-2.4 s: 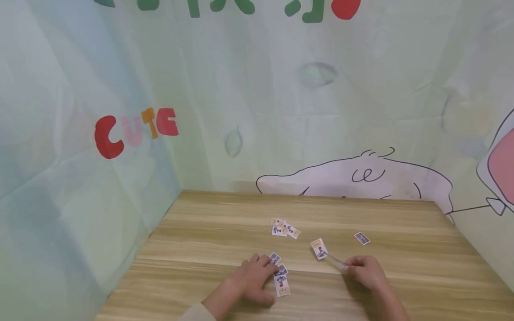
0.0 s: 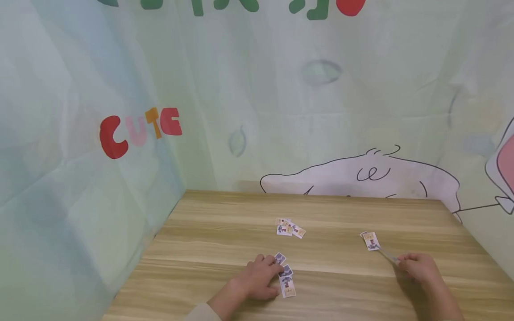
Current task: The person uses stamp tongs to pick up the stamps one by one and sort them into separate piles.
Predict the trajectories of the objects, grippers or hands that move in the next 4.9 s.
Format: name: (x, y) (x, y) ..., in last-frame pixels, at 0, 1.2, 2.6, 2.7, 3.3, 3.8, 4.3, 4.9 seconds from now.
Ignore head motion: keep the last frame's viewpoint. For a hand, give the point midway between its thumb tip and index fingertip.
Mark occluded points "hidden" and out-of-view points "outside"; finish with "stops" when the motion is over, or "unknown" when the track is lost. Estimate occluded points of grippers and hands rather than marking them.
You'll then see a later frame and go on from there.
metal stamp tongs: (389, 257) (380, 253) (329, 243) (324, 243) (314, 244) (315, 244) (320, 249) (317, 260)
beige illustrated stamp: (371, 241) (362, 236) (312, 233) (308, 234) (297, 235) stops
right hand: (387, 261) (378, 254) (327, 247) (323, 247) (311, 247) (313, 248) (319, 253) (317, 262)

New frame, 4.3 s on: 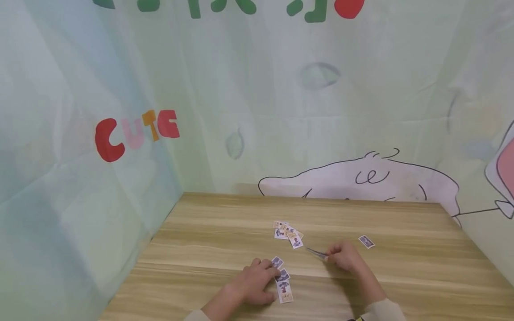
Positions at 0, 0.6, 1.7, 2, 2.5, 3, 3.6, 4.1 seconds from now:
metal stamp tongs: (318, 253) (314, 265) (300, 272) stops
right hand: (316, 257) (314, 266) (299, 271) stops

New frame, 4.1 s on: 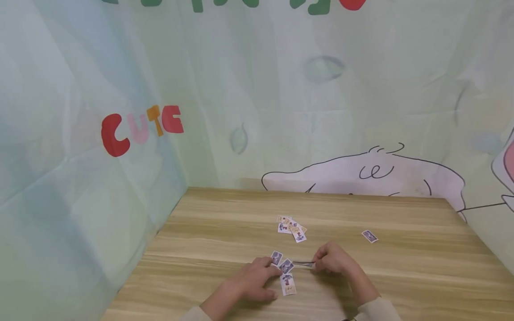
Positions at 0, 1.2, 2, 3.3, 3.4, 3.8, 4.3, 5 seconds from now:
metal stamp tongs: (304, 264) (305, 263) (310, 258) (324, 261) (325, 260) (332, 260) (340, 257) (351, 255)
small dark blue stamp: (287, 266) (287, 262) (290, 255) (305, 256) (305, 255) (313, 254) (320, 250) (332, 248)
left hand: (270, 280) (270, 283) (272, 293) (272, 293) (272, 293) (272, 292) stops
right hand: (304, 264) (303, 263) (307, 260) (322, 264) (323, 264) (329, 263) (337, 260) (349, 260)

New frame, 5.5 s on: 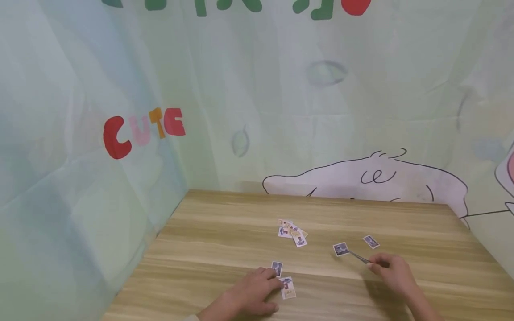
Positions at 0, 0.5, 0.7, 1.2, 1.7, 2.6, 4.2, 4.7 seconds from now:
metal stamp tongs: (360, 258) (373, 255) (379, 254) (386, 254) (396, 257) (398, 255) (398, 255) (396, 259)
small dark blue stamp: (341, 249) (353, 245) (358, 242) (365, 241) (375, 243) (379, 242) (376, 246) (377, 245)
right hand: (357, 262) (370, 260) (374, 258) (381, 258) (391, 260) (395, 257) (394, 261) unknown

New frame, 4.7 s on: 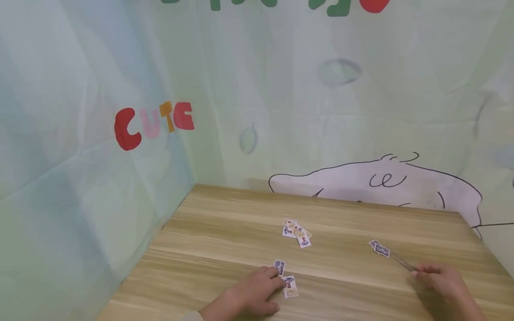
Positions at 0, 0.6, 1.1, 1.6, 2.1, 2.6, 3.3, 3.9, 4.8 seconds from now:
metal stamp tongs: (402, 265) (398, 270) (390, 279) (385, 282) (368, 280) (354, 280) (336, 281) (324, 287) (311, 288)

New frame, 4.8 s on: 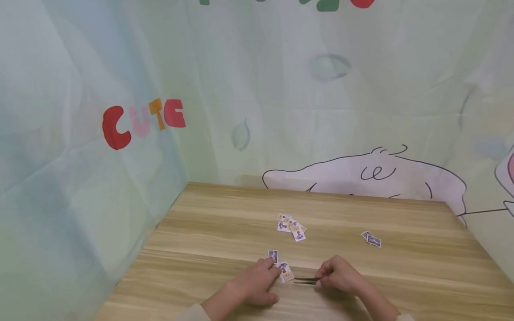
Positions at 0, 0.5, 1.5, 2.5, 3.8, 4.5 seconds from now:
metal stamp tongs: (307, 281) (304, 280) (303, 270) (306, 270) (315, 263) (315, 256)
beige illustrated stamp: (285, 272) (285, 271) (284, 270) (286, 266) (295, 256) (295, 248)
right hand: (307, 280) (304, 279) (301, 271) (306, 272) (315, 266) (312, 257)

